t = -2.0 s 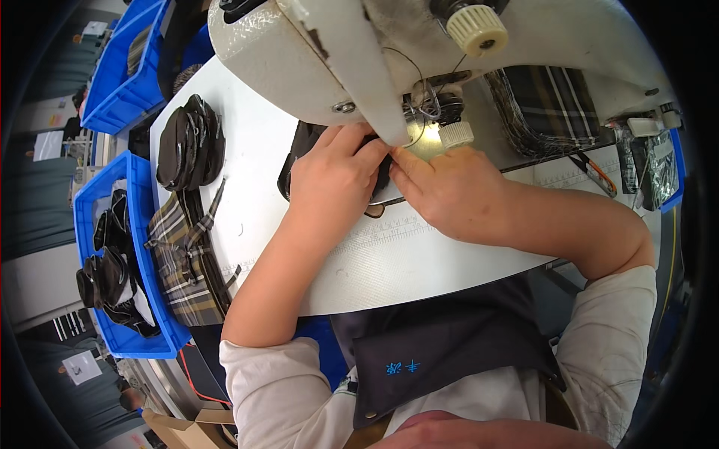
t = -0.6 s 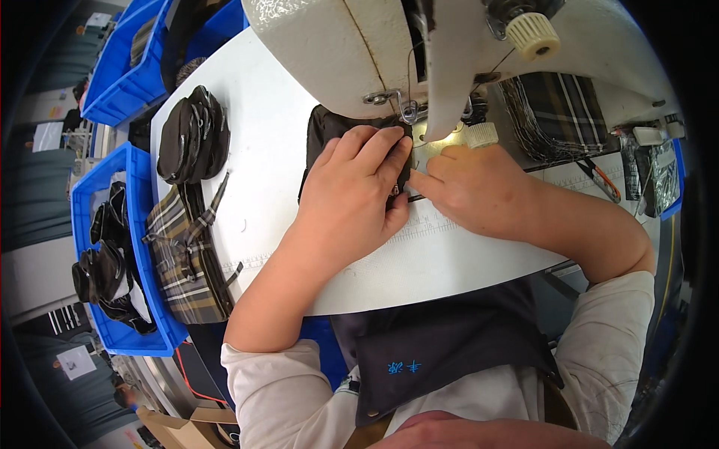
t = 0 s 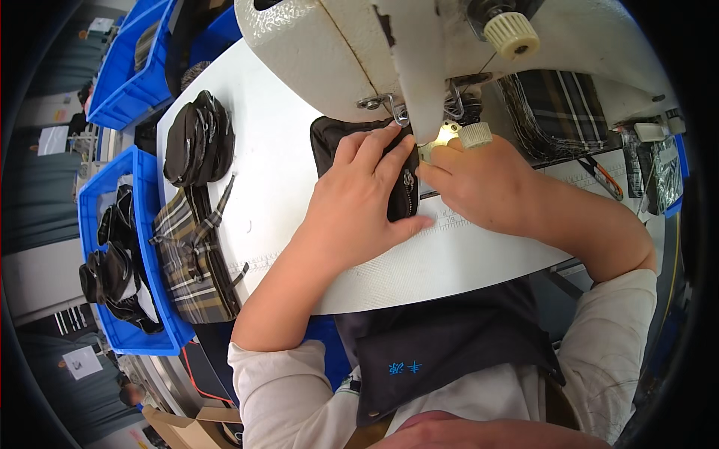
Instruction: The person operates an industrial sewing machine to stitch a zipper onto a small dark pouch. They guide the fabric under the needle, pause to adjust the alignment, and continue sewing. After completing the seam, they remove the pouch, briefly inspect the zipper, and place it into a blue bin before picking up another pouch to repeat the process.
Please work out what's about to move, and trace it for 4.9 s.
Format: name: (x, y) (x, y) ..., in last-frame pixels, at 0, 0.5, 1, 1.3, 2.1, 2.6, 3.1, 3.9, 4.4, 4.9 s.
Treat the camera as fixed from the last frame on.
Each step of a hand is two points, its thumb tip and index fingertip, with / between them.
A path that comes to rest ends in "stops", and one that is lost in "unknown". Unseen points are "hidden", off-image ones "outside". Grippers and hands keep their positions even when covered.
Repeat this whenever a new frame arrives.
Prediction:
small dark zippered pouch: (362, 159) (360, 159) (361, 163) (363, 157) (354, 150) (366, 156) (368, 154) (372, 157) (360, 143) (355, 133)
left hand: (407, 205)/(408, 139) (387, 201)/(410, 158) (387, 210)/(412, 169) (396, 212)/(416, 167) (373, 153)/(380, 147) (382, 182)/(379, 176) (394, 177)/(403, 160) (384, 191)/(405, 169) (400, 194)/(417, 168) (395, 176)/(410, 151)
right hand: (446, 188)/(439, 179) (436, 228)/(419, 199) (438, 235)/(423, 204) (443, 237)/(427, 205) (434, 208)/(420, 177) (436, 212)/(423, 186) (440, 221)/(426, 194) (438, 228)/(423, 198) (449, 224)/(436, 200) (442, 202)/(434, 185)

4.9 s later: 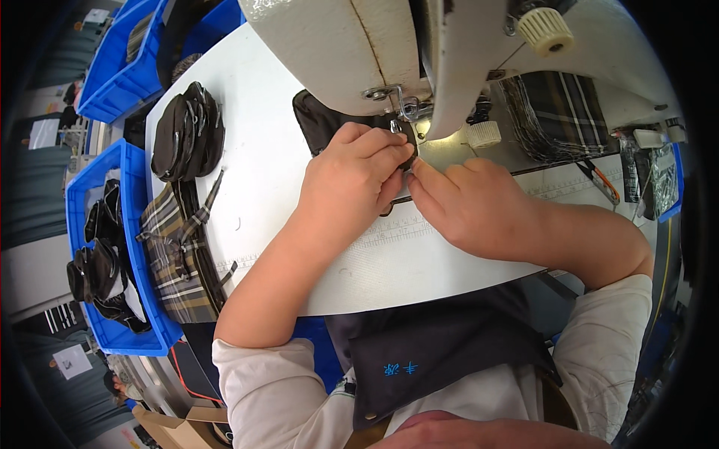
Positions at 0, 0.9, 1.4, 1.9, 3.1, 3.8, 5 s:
small dark zippered pouch: (351, 128) (345, 128) (330, 125) (333, 124) (334, 137) stops
left hand: (391, 173)/(407, 148) (385, 157)/(401, 135) (388, 148)/(399, 124) (376, 152)/(382, 121) (372, 160)/(399, 135) (383, 160)/(394, 139) (379, 174)/(406, 141)
right hand: (438, 201)/(431, 184) (430, 194)/(415, 172) (432, 187)/(415, 164) (417, 198)/(393, 169) (417, 204)/(407, 186) (417, 206)/(409, 185) (430, 203)/(409, 181)

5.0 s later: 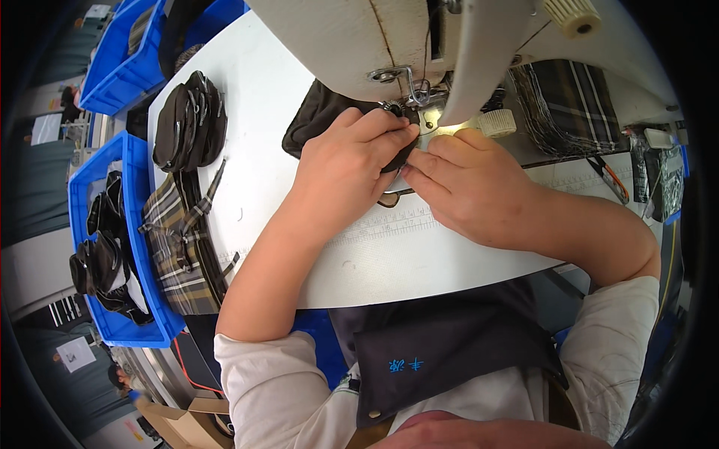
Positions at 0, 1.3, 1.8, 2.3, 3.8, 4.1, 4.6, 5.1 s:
small dark zippered pouch: (343, 126) (347, 129) (344, 129) (348, 137) stops
left hand: (385, 163)/(414, 130) (396, 153)/(411, 128) (398, 146)/(405, 130) (393, 167)/(407, 148) (402, 168)/(415, 150) (406, 168)/(418, 149) (406, 156)/(415, 140) (406, 156)/(413, 141)
right hand: (438, 194)/(416, 172) (428, 203)/(420, 189) (427, 206)/(412, 185) (436, 208)/(419, 186) (440, 220)/(427, 195) (440, 213)/(432, 191) (442, 205)/(428, 183) (438, 200)/(435, 184)

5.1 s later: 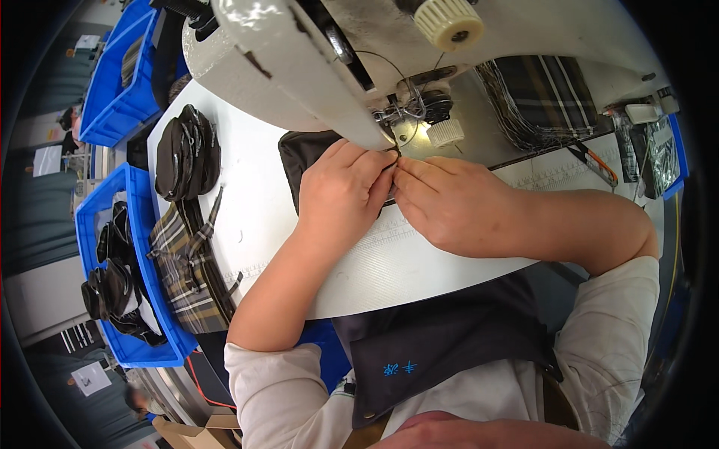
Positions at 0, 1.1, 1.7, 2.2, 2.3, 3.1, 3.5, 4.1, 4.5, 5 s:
small dark zippered pouch: (331, 161) (328, 162) (328, 162) (326, 156) (323, 154) (321, 149) stops
left hand: (386, 169)/(390, 154) (382, 166)/(384, 152) (381, 166)/(382, 152) (384, 161)/(386, 150) (382, 158)/(383, 148) (381, 153)/(383, 143) (358, 137)/(360, 131) (346, 149)/(362, 137) (368, 161)/(371, 139) (373, 149)/(376, 139)
right hand: (421, 208)/(416, 192) (423, 201)/(416, 181) (426, 204)/(416, 184) (423, 199)/(413, 180) (420, 194)/(408, 174) (417, 192)/(404, 176) (413, 193)/(397, 167) (411, 192)/(397, 170) (415, 196)/(391, 176) (416, 196)/(392, 177)

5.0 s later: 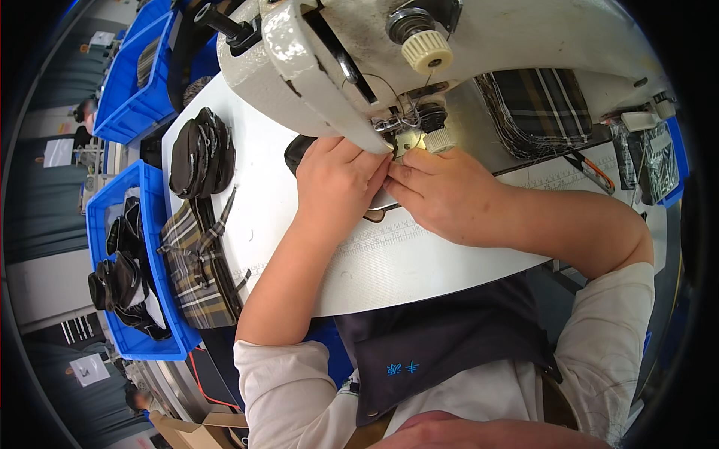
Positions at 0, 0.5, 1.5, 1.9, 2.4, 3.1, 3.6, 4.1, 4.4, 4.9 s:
small dark zippered pouch: (333, 153) (327, 154) (330, 152) (331, 155) (330, 158) (332, 164) (332, 166) (334, 168) (339, 174) (344, 179)
right hand: (419, 203)/(396, 184) (416, 202)/(395, 180) (421, 195)/(403, 173) (424, 188)/(412, 174) (417, 194)/(409, 185) (421, 192)/(415, 183) stops

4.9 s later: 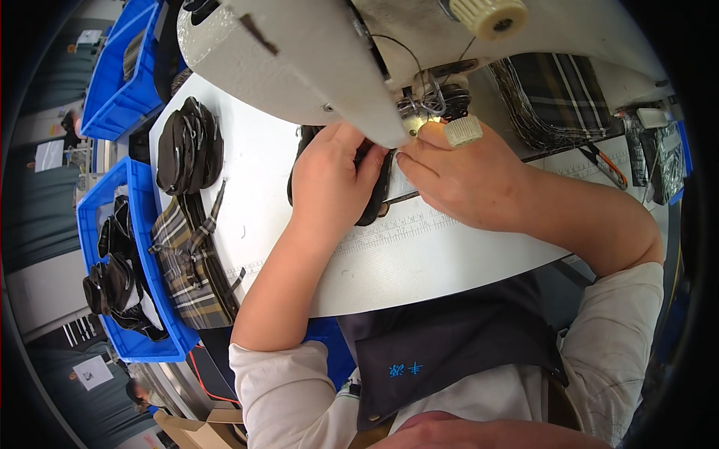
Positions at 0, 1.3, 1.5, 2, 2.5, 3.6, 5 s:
small dark zippered pouch: (342, 168) (351, 172) (351, 174) (360, 170) (359, 165) (361, 163) (354, 128)
left hand: (378, 145)/(373, 130) (380, 158)/(378, 148) (379, 163)/(386, 149) (397, 171)/(399, 142) (410, 183)/(402, 143) (390, 211)/(408, 158) (388, 163)/(392, 117)
right hand: (425, 177)/(420, 169) (435, 169)/(412, 146) (434, 157)/(421, 143) (438, 159)/(435, 156) (443, 161)/(440, 156) (445, 201)/(419, 176) (428, 165)/(411, 140)

